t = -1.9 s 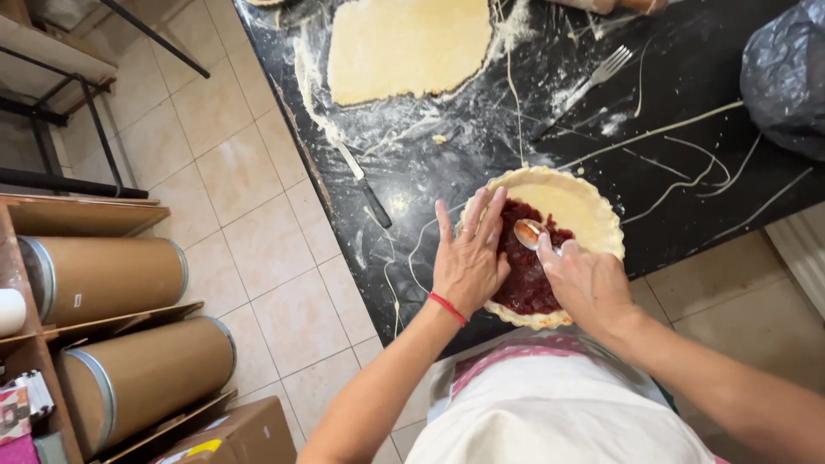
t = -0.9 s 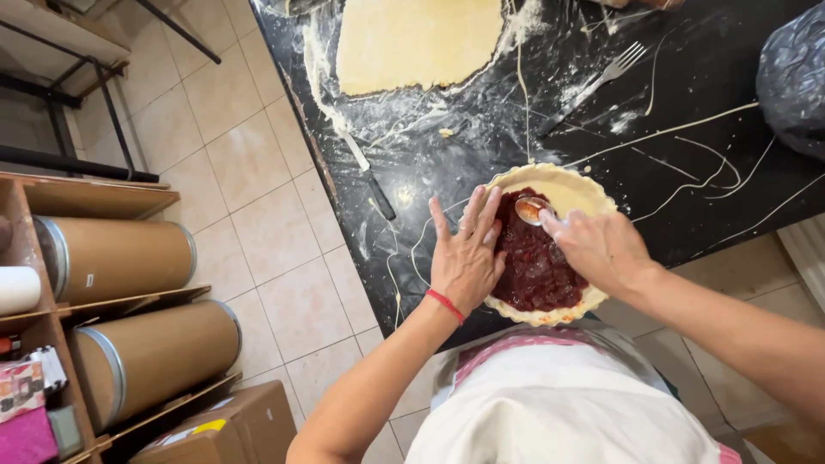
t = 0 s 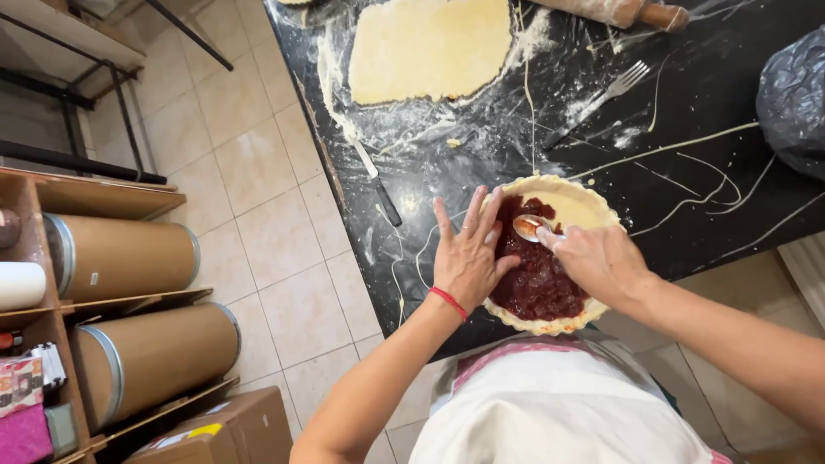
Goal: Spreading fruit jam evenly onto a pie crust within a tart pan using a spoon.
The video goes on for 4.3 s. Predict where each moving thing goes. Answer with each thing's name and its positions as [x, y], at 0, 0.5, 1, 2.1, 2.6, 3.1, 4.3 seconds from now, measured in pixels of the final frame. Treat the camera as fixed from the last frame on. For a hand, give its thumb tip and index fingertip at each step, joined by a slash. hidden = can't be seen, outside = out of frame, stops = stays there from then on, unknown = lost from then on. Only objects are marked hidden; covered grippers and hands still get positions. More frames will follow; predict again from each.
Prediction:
metal spoon: [532, 229] [517, 252] [506, 246] [509, 228] [490, 265] [506, 219] [502, 277]
left hand: [520, 259]/[495, 216] [473, 247]/[486, 208] [475, 252]/[481, 205] [471, 259]/[475, 215] [468, 263]/[472, 214] [462, 258]/[464, 218] [464, 290]/[439, 247]
right hand: [567, 246]/[544, 229] [552, 267]/[532, 251] [541, 251]/[512, 245] [536, 240]/[520, 228] [527, 280]/[503, 258] [537, 225]/[520, 218] [526, 293]/[511, 276]

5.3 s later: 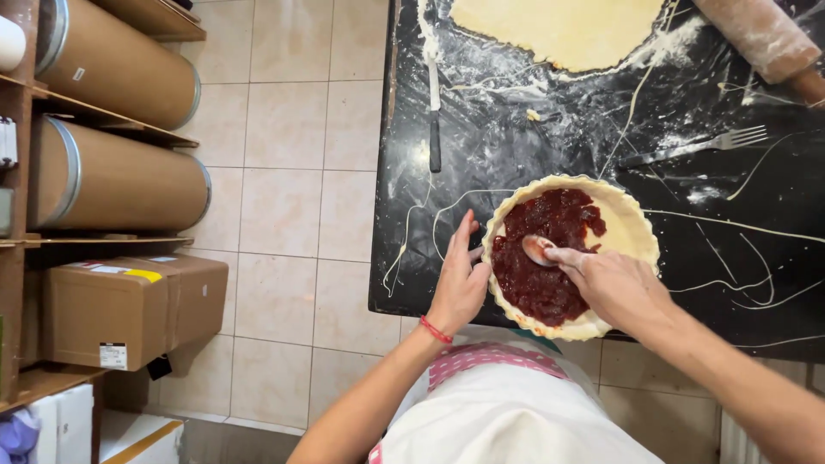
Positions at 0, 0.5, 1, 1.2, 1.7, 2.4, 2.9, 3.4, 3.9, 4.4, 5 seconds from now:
metal spoon: [541, 253] [526, 243] [521, 263] [521, 243] [530, 239] [520, 276] [530, 257] [535, 274] [603, 213] [649, 279] [536, 252]
large tart pan with crust and jam: [570, 256] [578, 251] [577, 258] [576, 263] [579, 263] [582, 265] [579, 263] [579, 262] [580, 261] [572, 267] [578, 237]
left hand: [484, 263]/[467, 214] [491, 261]/[480, 210] [496, 240]/[481, 195] [500, 242]/[484, 192] [500, 237]/[490, 193] [495, 238]/[490, 196] [494, 240]/[486, 197] [494, 236]/[484, 194] [493, 237]/[480, 195] [483, 263]/[459, 228] [478, 287]/[453, 231]
right hand: [564, 265]/[549, 251] [559, 268]/[536, 240] [567, 272]/[524, 255] [565, 251]/[526, 236] [550, 255]/[539, 241] [541, 279]/[542, 285] [575, 266]/[530, 245] [569, 283]/[538, 267] [652, 242]/[612, 201] [660, 312]/[651, 288] [566, 268]/[555, 256]

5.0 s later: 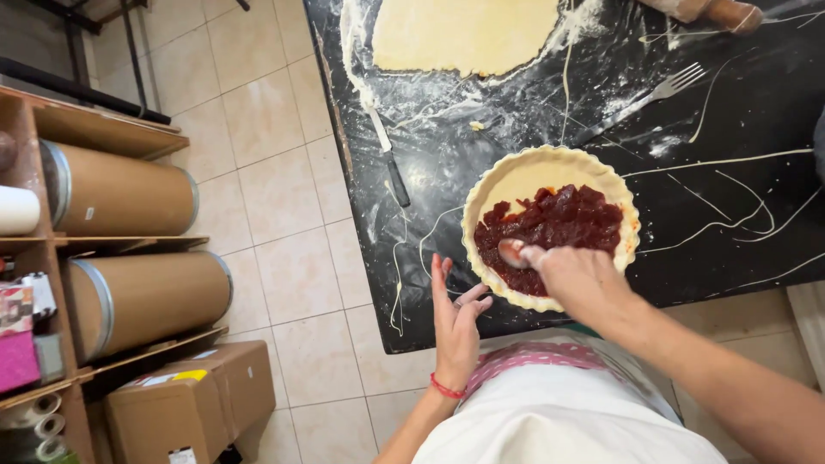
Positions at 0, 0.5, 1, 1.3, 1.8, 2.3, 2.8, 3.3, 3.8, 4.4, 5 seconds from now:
metal spoon: [516, 254] [521, 277] [545, 232] [577, 209] [570, 221] [568, 213] [575, 208] [564, 204] [580, 195] [570, 209] [584, 185]
large tart pan with crust and jam: [550, 228] [548, 226] [548, 221] [548, 224] [568, 219] [569, 226] [571, 228] [569, 226] [570, 224] [573, 227] [564, 224]
left hand: [471, 303]/[433, 256] [491, 278]/[485, 255] [499, 277]/[481, 259] [481, 251]/[477, 213] [513, 260]/[515, 201] [540, 232]/[554, 189] [561, 237]/[553, 181] [562, 239]/[551, 176] [565, 236]/[549, 176] [569, 234]/[548, 173] [584, 229]/[574, 161]
right hand: [547, 262]/[535, 252] [555, 286]/[528, 268] [593, 242]/[547, 224] [609, 228]/[583, 202] [581, 230]/[568, 216] [585, 229]/[574, 205] [610, 242]/[587, 197] [585, 222]/[573, 192] [608, 223]/[585, 186] [596, 231]/[579, 199] [606, 208]/[594, 181]

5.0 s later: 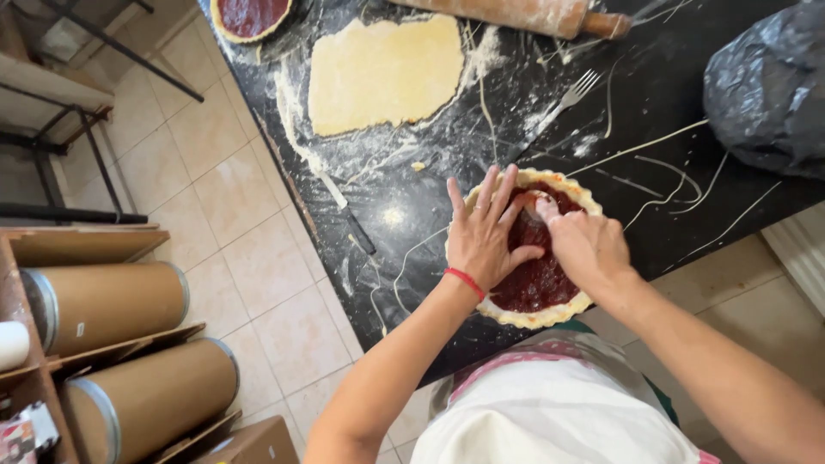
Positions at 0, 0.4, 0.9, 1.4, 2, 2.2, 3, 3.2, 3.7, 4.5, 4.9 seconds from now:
metal spoon: [539, 206] [536, 222] [546, 209] [559, 250] [511, 253] [536, 220] [489, 273] [511, 251] [528, 248] [507, 224] [524, 234]
left hand: [546, 248]/[523, 188] [539, 252]/[517, 190] [538, 242]/[518, 189] [516, 254]/[501, 204] [438, 284]/[431, 245] [436, 291]/[430, 248] [464, 295]/[449, 248] [514, 296]/[482, 239] [523, 280]/[494, 225] [521, 269]/[486, 218] [511, 265]/[484, 217]
right hand: [563, 224]/[548, 201] [562, 230]/[537, 214] [571, 223]/[555, 203] [573, 244]/[585, 278] [541, 268]/[518, 244] [542, 248]/[523, 233] [510, 282]/[493, 257] [532, 268]/[520, 249] [557, 264]/[531, 241] [533, 233]/[504, 211] [557, 244]/[528, 223]

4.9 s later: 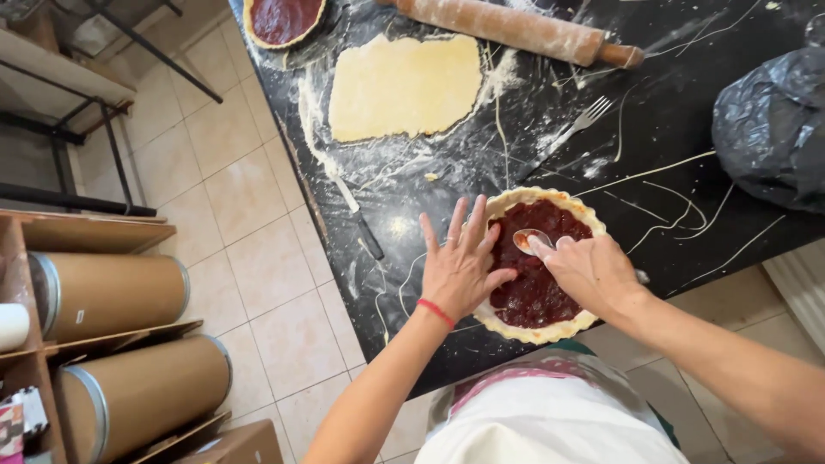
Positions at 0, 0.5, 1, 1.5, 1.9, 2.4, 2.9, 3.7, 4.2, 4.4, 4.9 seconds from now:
metal spoon: [531, 242] [553, 216] [527, 214] [495, 246] [505, 219] [516, 219] [549, 229] [497, 269] [498, 269] [567, 238] [541, 234]
left hand: [517, 271]/[493, 222] [482, 275]/[479, 241] [454, 301]/[446, 256] [443, 299]/[446, 258] [453, 281]/[444, 234] [518, 263]/[497, 203] [519, 263]/[491, 210] [466, 286]/[456, 241] [428, 282]/[432, 247] stops
right hand: [564, 254]/[536, 231] [564, 231]/[555, 214] [541, 230]/[532, 214] [504, 276]/[493, 265] [522, 233]/[512, 218] [533, 240]/[527, 217] [560, 242]/[559, 232] [522, 290]/[503, 262] [517, 287]/[503, 268] [571, 252]/[567, 241] [554, 240]/[545, 228]

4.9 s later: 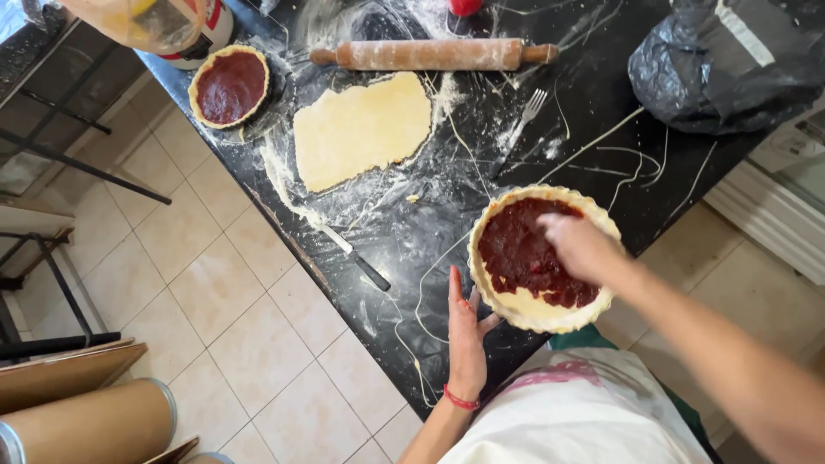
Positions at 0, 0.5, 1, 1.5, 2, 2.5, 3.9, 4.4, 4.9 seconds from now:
metal spoon: [541, 224] [535, 244] [545, 256] [504, 256] [502, 275] [511, 250] [525, 232] [583, 225] [573, 268]
left hand: [460, 300]/[453, 265] [461, 299]/[453, 265] [456, 300]/[451, 264] [470, 276]/[449, 250] [508, 313]/[470, 280] [507, 311]/[476, 279] [501, 311]/[463, 279] [584, 307]/[525, 263] [594, 312]/[543, 262]
right hand: [555, 226]/[542, 218] [565, 255]/[539, 238] [559, 267]/[550, 262] [540, 269]/[505, 248] [534, 284]/[510, 258] [538, 243]/[509, 242] [542, 229]/[531, 230] [607, 242]/[581, 217] [605, 278]/[573, 260]

